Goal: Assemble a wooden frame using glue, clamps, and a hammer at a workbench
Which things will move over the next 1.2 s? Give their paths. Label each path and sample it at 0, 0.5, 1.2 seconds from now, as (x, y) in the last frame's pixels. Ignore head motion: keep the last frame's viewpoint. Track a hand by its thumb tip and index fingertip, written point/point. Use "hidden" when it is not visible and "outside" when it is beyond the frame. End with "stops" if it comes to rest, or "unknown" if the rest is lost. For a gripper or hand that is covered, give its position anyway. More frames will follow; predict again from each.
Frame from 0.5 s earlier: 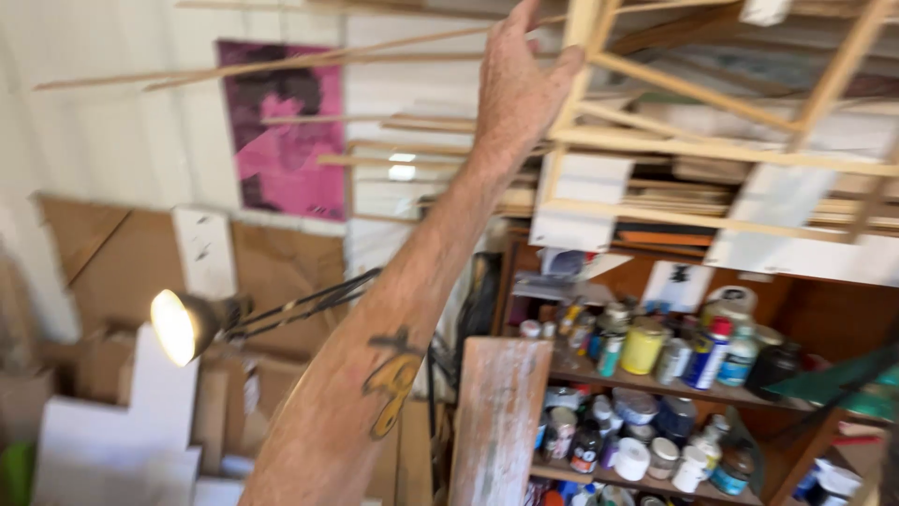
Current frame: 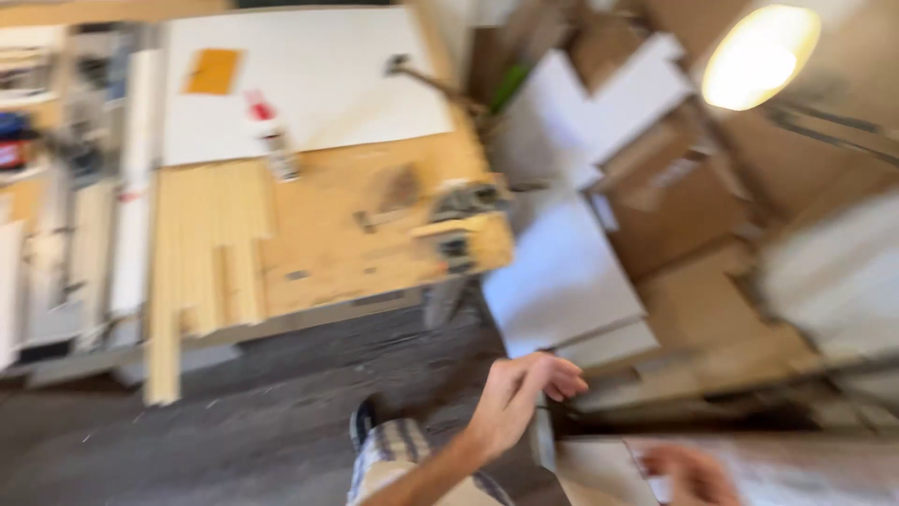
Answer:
left hand: (559, 362)/(580, 374) (205, 312)/(257, 278) (254, 185)/(268, 171)
right hand: (678, 458)/(662, 453) (335, 335)/(329, 371) (344, 302)/(344, 292)

